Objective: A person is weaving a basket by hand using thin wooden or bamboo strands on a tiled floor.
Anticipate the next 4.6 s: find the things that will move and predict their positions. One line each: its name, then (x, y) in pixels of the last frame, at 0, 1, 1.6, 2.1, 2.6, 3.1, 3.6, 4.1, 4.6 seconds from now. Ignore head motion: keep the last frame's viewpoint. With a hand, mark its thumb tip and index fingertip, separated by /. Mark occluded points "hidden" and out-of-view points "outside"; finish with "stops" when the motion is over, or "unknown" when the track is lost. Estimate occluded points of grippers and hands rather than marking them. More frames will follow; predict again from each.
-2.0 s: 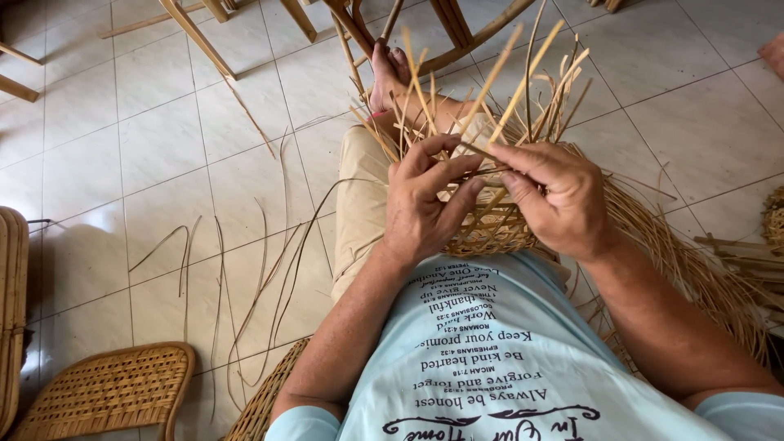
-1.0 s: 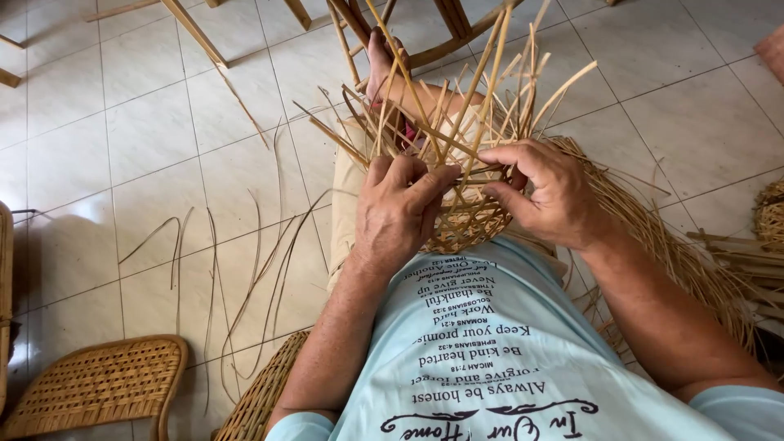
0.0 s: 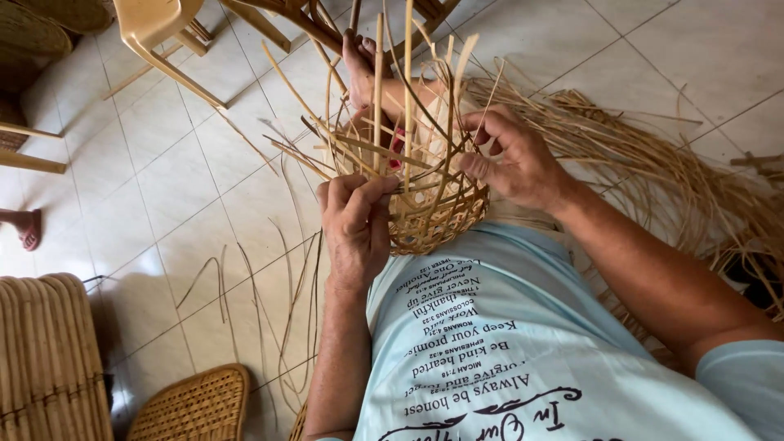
partly woven bamboo basket: (431, 190) (443, 191) (421, 203) (455, 153) (459, 156) (446, 169) (430, 166) stops
long thin weaving strand: (318, 233) (319, 223) (303, 222) (324, 255) (322, 269) (311, 230) (304, 208) (301, 202) (306, 201)
left hand: (386, 192)/(398, 180) (386, 191)/(395, 180) (394, 203)/(366, 170) (424, 233)/(419, 206) (431, 232)/(437, 224) (408, 166)/(409, 141) (404, 168)/(399, 152) (400, 172)/(394, 154) (397, 171)/(394, 156)
right hand: (463, 160)/(461, 128) (478, 150)/(494, 151) (455, 192)/(451, 151) (517, 209)/(514, 192) (517, 221)/(509, 210) (509, 141)/(516, 80) (469, 145)/(456, 113) (469, 156)/(449, 127) (474, 142)/(455, 141)

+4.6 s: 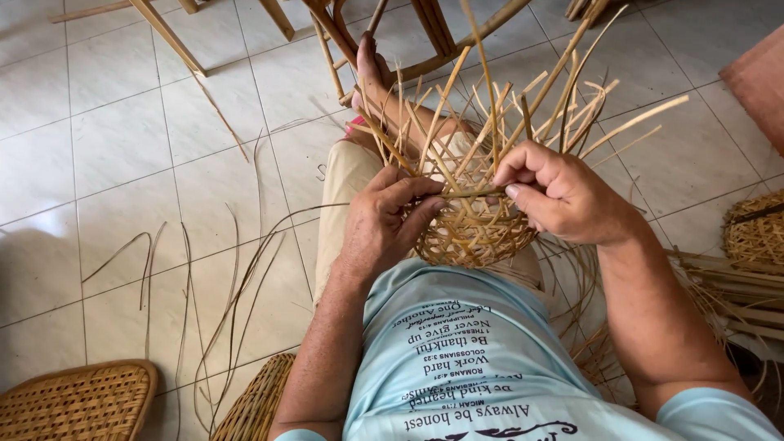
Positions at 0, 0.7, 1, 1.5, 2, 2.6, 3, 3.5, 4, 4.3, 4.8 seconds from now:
partly woven bamboo basket: (473, 206) (472, 202) (485, 203) (486, 207) (475, 199) (481, 196) (489, 204) (510, 205) (519, 200) (521, 201) (529, 197)
long thin weaving strand: (331, 205) (334, 205) (337, 191) (339, 188) (297, 220) (339, 169) (310, 191) (320, 234) (328, 244) (318, 255) (308, 291)
left hand: (443, 198)/(443, 182) (437, 190)/(437, 169) (459, 207)/(468, 180) (468, 209)/(472, 182) (391, 183)/(373, 151) (450, 248)/(446, 223) (425, 215)/(405, 191) (431, 221)/(427, 199) (434, 231)/(441, 222) (448, 255)/(452, 241) (449, 265)/(458, 247)
right hand: (515, 188)/(498, 182) (514, 195)/(505, 179) (501, 184)/(499, 177) (504, 183)/(495, 185) (535, 183)/(549, 171) (542, 179)/(560, 168) (558, 192)/(569, 181) (601, 189)/(610, 176) (606, 181)/(615, 168) (615, 175)/(620, 165) (620, 151)/(604, 160)

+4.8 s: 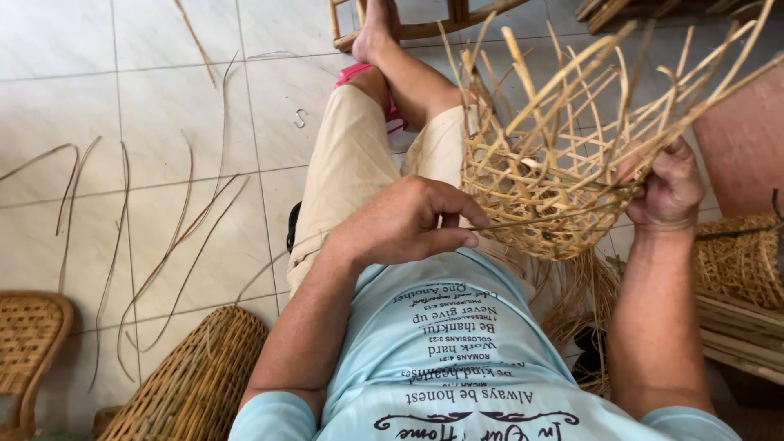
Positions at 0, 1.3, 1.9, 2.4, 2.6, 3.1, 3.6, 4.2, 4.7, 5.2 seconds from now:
partly woven bamboo basket: (545, 186) (512, 182) (512, 185) (520, 190) (512, 188) (511, 190) (512, 187) (511, 192) (505, 180) (504, 186)
long thin weaving strand: (300, 245) (367, 148) (365, 168) (371, 180) (367, 180) (365, 174) (363, 177) (368, 173) (514, 135) (524, 151)
left hand: (476, 241)/(487, 224) (485, 170)/(482, 163) (473, 169)/(470, 164) (464, 169)/(462, 165) (458, 166)/(461, 163) (469, 168)/(469, 164) (474, 167)/(472, 162) (480, 174)/(478, 172) (524, 125)/(512, 115) (554, 124)/(557, 113)
right hand: (649, 157)/(633, 163) (529, 201)/(542, 168) (546, 189)/(565, 152) (577, 174)/(574, 155) (560, 172)/(564, 145) (534, 190)/(545, 151) (534, 187)/(550, 166) (534, 193)/(526, 163) (528, 183)/(529, 145) (513, 171)/(521, 166)

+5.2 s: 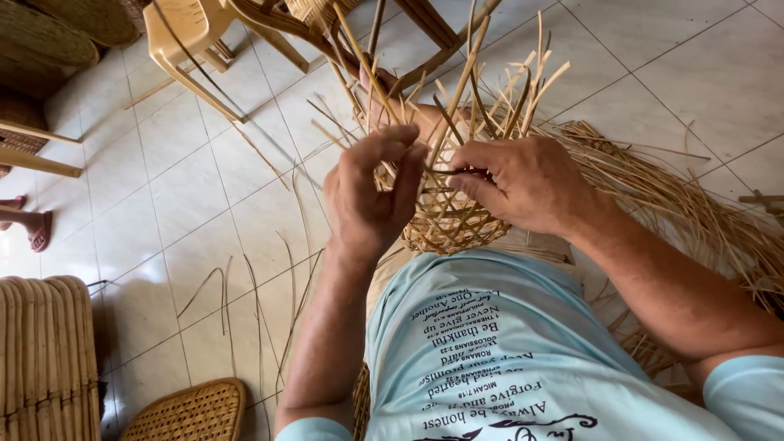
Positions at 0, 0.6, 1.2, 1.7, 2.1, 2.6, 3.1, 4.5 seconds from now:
partly woven bamboo basket: (453, 198) (450, 202) (448, 195) (453, 195) (457, 204) (460, 212) (458, 206) (466, 209)
long thin weaving strand: (431, 172) (327, 193) (303, 198) (321, 176) (319, 189) (323, 219) (320, 217) (339, 209)
left hand: (419, 151)/(398, 149) (463, 151)/(422, 74) (368, 201)/(359, 194) (436, 207)/(417, 168) (415, 180)/(424, 171) (444, 217)/(442, 175) (442, 205)/(434, 180) (442, 198)/(442, 181)
right hand: (454, 184)/(462, 176) (445, 185)/(445, 171) (458, 171)/(457, 171) (456, 174)/(450, 170) (469, 168)/(462, 166) (451, 165)/(455, 166) (462, 164)/(440, 154) (485, 175)/(462, 165)

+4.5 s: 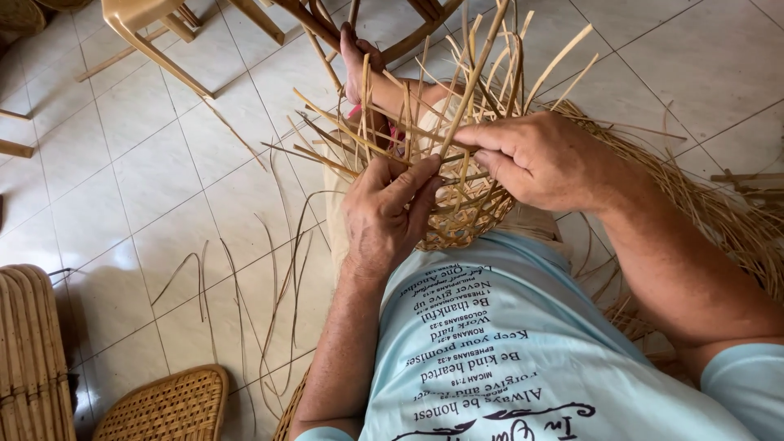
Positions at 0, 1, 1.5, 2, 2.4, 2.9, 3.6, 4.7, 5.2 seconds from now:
partly woven bamboo basket: (461, 190) (458, 177) (469, 176) (469, 181) (470, 172) (474, 167) (473, 160) (462, 175) (458, 183)
long thin weaving strand: (325, 191) (320, 210) (337, 209) (329, 213) (322, 207) (321, 201) (325, 172) (305, 173) (302, 180)
left hand: (436, 179)/(436, 160) (434, 202)/(407, 154) (470, 214)/(451, 153) (465, 218)/(449, 161) (468, 220)/(452, 176) (517, 269)/(526, 267) (483, 187)/(493, 172) (289, 187)/(264, 186) (283, 184)/(260, 201)
right hand: (480, 153)/(456, 143) (520, 160)/(523, 119) (511, 156)/(531, 101) (491, 176)/(503, 136) (517, 175)/(539, 117) (562, 161)/(557, 102) (729, 103)/(708, 103) (522, 131)/(520, 112) (519, 146)/(517, 130)

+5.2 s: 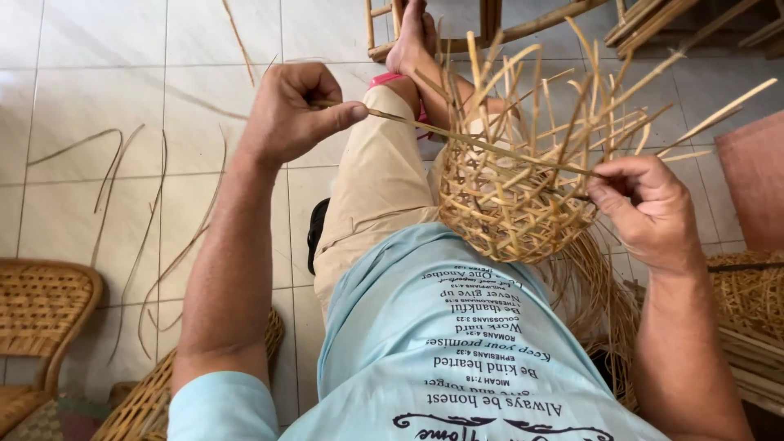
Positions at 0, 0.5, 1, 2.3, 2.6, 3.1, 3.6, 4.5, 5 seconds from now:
partly woven bamboo basket: (514, 194) (511, 187) (523, 191) (528, 195) (521, 190) (530, 193) (498, 189) (523, 196) (528, 201)
long thin weaving strand: (382, 115) (400, 143) (496, 231) (432, 185) (422, 181) (411, 175) (377, 129) (386, 124) (388, 134)
left hand: (367, 109)/(329, 113) (473, 187)/(485, 156) (526, 171)/(566, 139) (526, 169)/(527, 145) (534, 164)/(524, 121) (507, 209)/(527, 174) (393, 115)/(419, 82) (523, 200)/(536, 159) (534, 203)/(544, 168)
right hand: (592, 186)/(599, 172) (534, 177)/(540, 157) (517, 173)/(520, 164) (537, 165)/(528, 166) (539, 164)/(531, 169) (532, 165)/(526, 174) (525, 184)/(525, 179) (550, 175)/(548, 161) (551, 176)/(544, 172)

